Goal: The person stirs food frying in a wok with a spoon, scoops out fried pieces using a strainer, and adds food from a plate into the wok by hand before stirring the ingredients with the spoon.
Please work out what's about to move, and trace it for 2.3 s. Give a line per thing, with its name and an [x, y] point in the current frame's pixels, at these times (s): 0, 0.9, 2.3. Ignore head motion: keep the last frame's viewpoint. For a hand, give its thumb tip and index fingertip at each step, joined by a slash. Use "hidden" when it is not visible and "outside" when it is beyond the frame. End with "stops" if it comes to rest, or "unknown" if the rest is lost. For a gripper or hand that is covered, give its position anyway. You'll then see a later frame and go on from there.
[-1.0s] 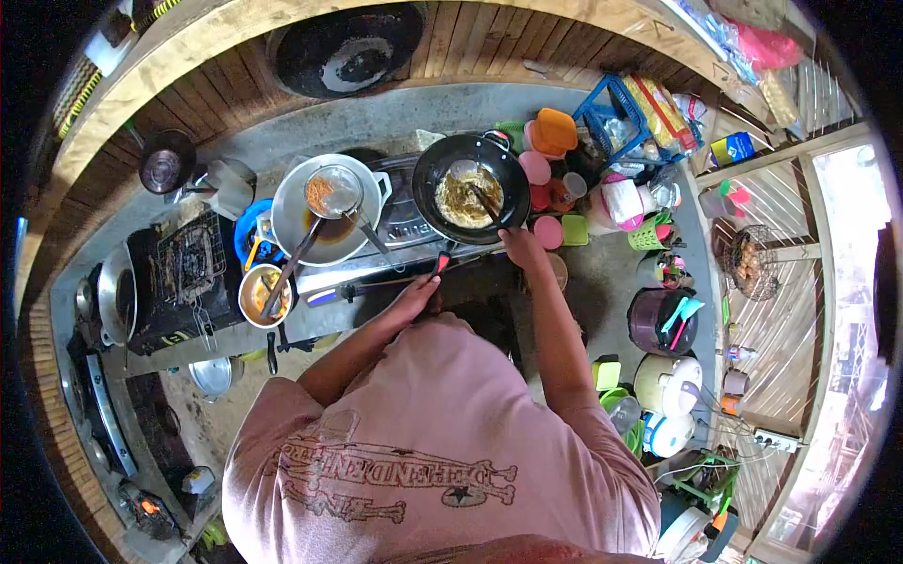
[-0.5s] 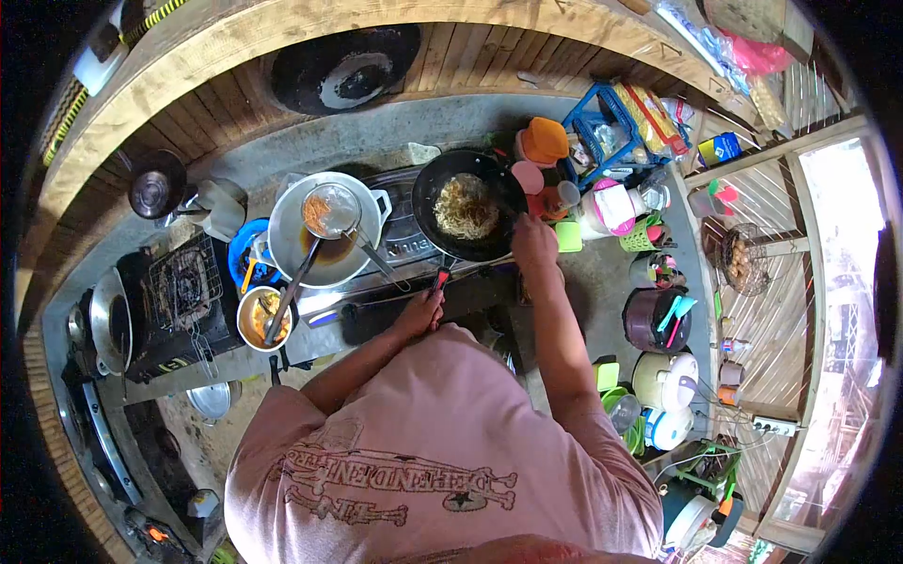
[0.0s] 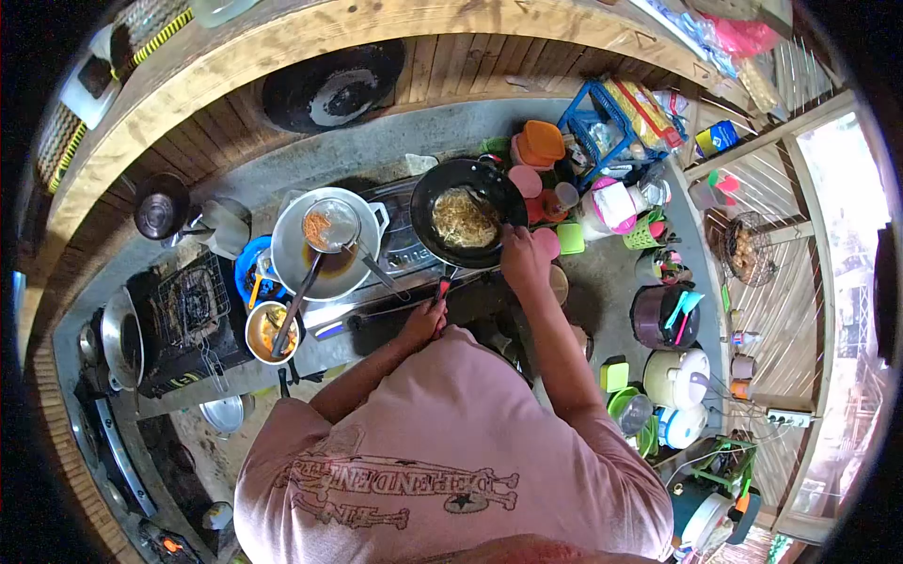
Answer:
long metal cooking spoon: [490, 213] [520, 241] [557, 222]
frying egg mixture: [463, 217] [507, 210] [505, 217]
left hand: [443, 297]/[446, 311] [469, 299]/[466, 315] [462, 310]/[456, 322]
right hand: [511, 243]/[508, 226] [558, 260]/[551, 251] [585, 221]/[584, 224]

